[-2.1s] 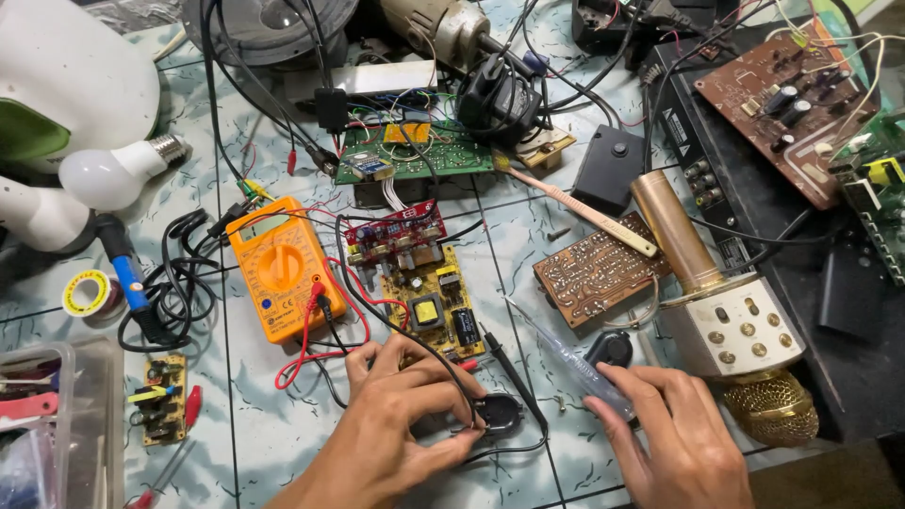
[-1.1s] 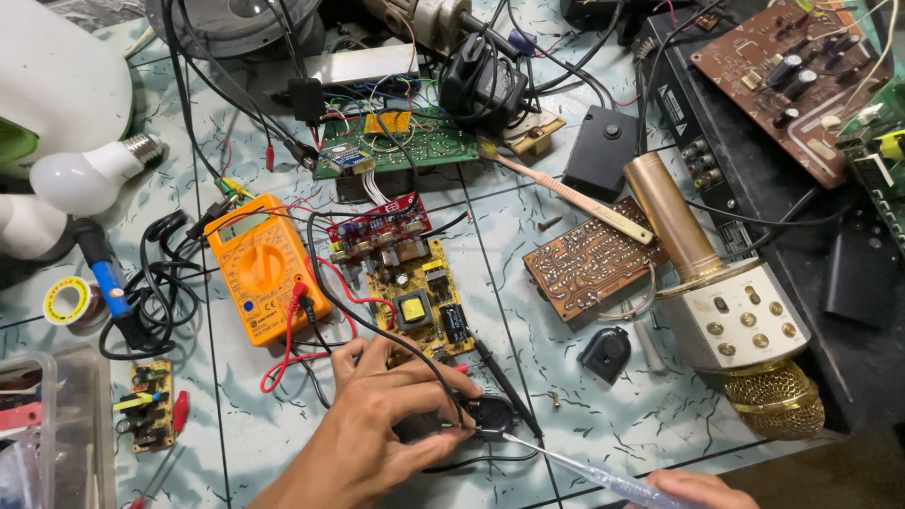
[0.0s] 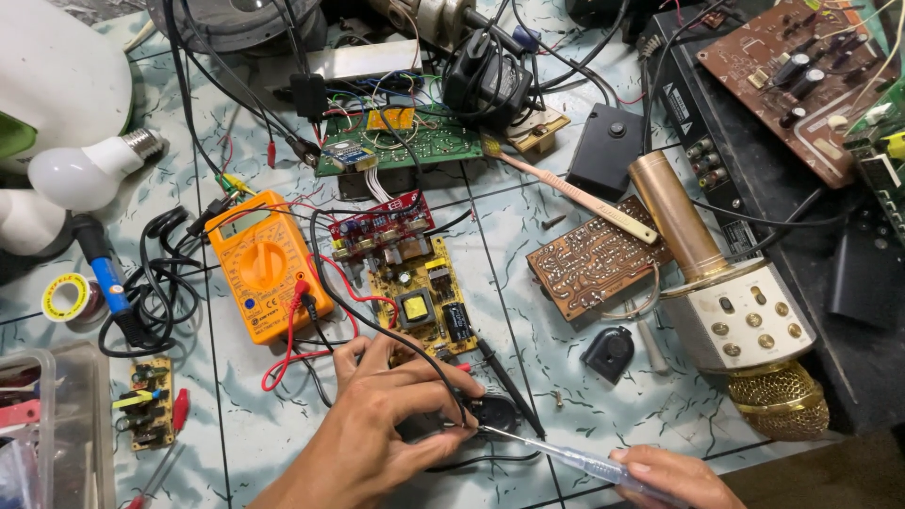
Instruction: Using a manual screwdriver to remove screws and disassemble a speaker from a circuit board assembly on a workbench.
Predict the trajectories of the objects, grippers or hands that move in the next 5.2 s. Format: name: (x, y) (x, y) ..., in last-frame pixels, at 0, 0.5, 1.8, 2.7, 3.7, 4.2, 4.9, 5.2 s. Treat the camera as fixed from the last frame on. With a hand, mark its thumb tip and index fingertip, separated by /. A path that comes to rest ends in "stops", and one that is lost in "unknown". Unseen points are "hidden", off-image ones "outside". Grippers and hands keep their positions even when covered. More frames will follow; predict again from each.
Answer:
right hand: outside/(626, 462) (628, 500)/(624, 455) outside/(630, 458) outside/(635, 449) (658, 486)/(619, 449) (660, 485)/(622, 455) (658, 499)/(618, 453) (632, 452)/(615, 436)

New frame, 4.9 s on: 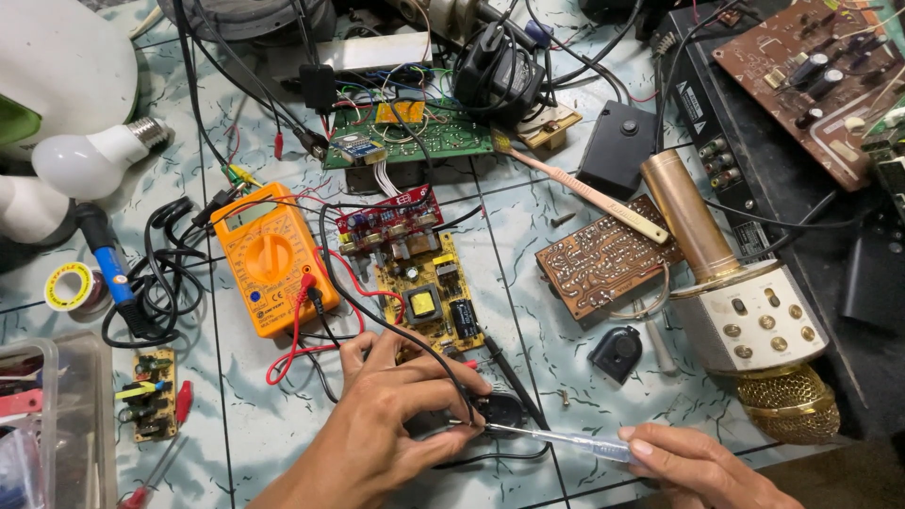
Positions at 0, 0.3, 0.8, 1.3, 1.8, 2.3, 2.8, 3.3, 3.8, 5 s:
right hand: (667, 501)/(626, 454) (640, 454)/(624, 437) (647, 487)/(612, 452) (645, 482)/(613, 445) (643, 471)/(612, 445) (636, 461)/(612, 443) (655, 452)/(661, 415) (668, 468)/(642, 447) (668, 458)/(661, 416) (647, 462)/(626, 428)

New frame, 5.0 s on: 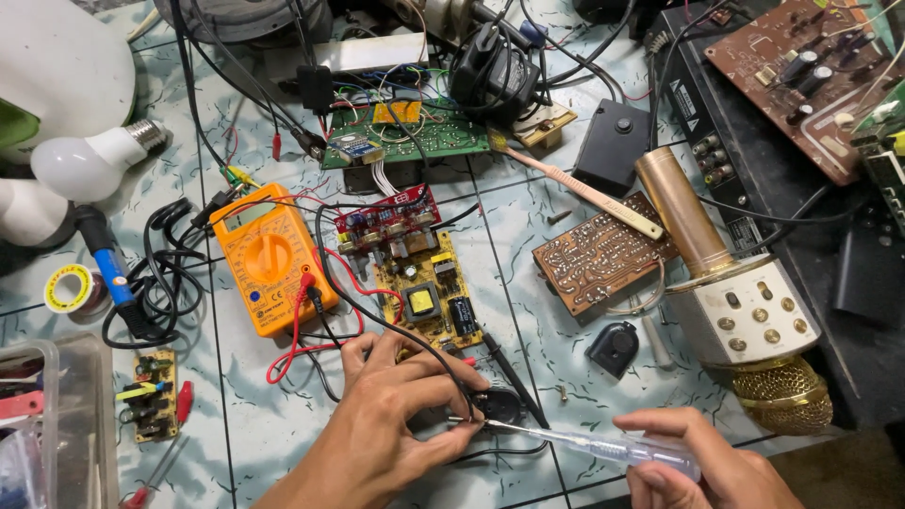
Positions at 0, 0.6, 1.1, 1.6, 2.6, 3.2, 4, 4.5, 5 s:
right hand: (644, 456)/(623, 423) (651, 434)/(612, 423) (646, 442)/(606, 412) (647, 434)/(606, 420) (640, 453)/(614, 423) (632, 465)/(609, 432) (625, 462)/(604, 444) (628, 460)/(605, 452) (630, 458)/(606, 452)

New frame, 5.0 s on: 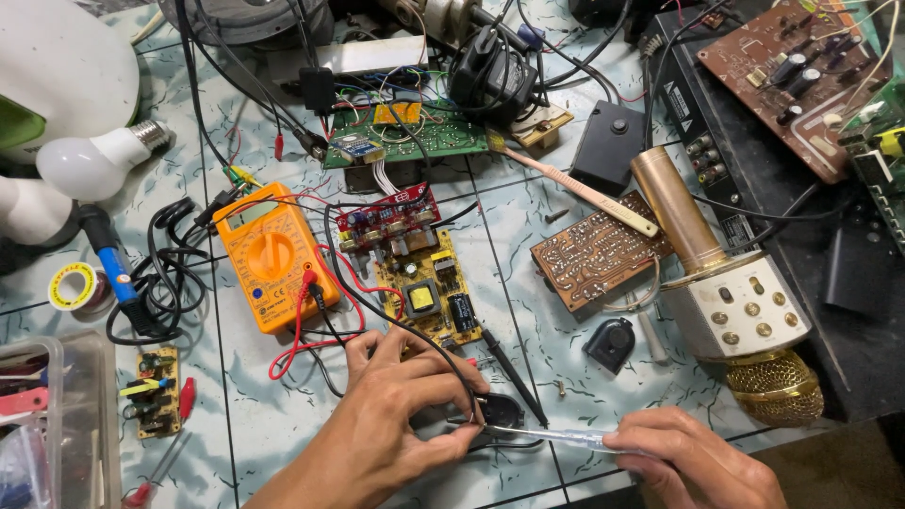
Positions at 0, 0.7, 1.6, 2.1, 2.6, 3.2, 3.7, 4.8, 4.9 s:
right hand: (628, 450)/(604, 444) (636, 449)/(602, 450) (641, 451)/(653, 508) (639, 442)/(620, 429) (634, 452)/(617, 438) (642, 439)/(625, 415) (636, 448)/(631, 453) (584, 452)/(594, 429) (585, 447)/(594, 435)

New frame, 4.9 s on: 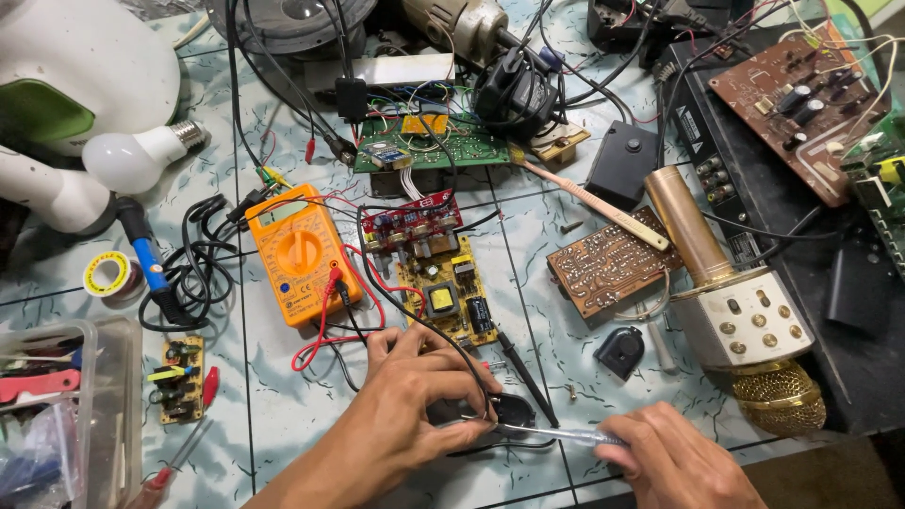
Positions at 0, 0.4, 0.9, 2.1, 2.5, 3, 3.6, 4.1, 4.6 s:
clear-handled screwdriver: (594, 438) (586, 445) (581, 445) (578, 447) (582, 450) (579, 439) (582, 440) (588, 442) (592, 440)
right hand: (597, 445)/(606, 435) (565, 442)/(590, 430) (564, 445)/(580, 428) (571, 440)/(572, 428) (555, 457)/(573, 427) (565, 439)/(579, 426) (565, 442)/(580, 426) (571, 443)/(585, 428) (584, 447)/(592, 430)

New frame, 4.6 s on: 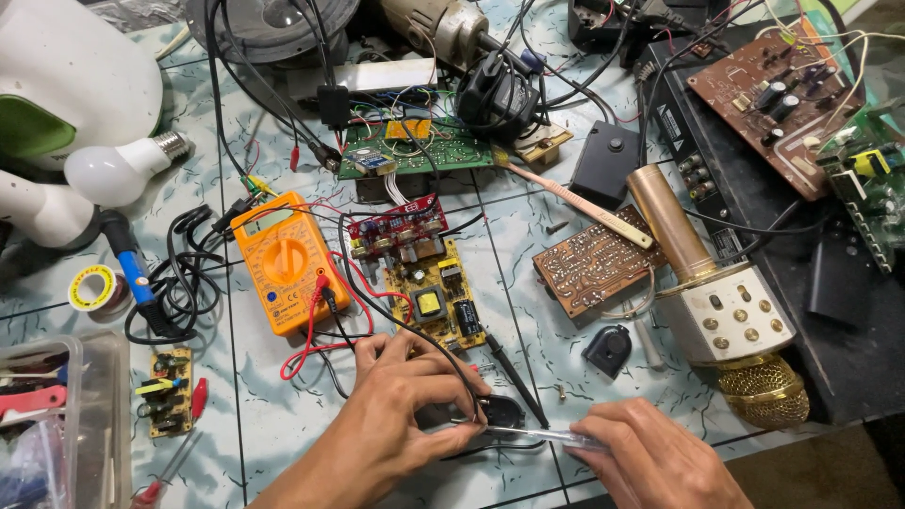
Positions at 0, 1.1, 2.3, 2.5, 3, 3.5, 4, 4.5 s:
right hand: (572, 447)/(580, 430) (561, 446)/(575, 429) (559, 453)/(573, 435) (558, 448)/(573, 434) (563, 439)/(569, 427) (565, 440)/(570, 429) (567, 455)/(571, 435) (557, 475)/(570, 420)

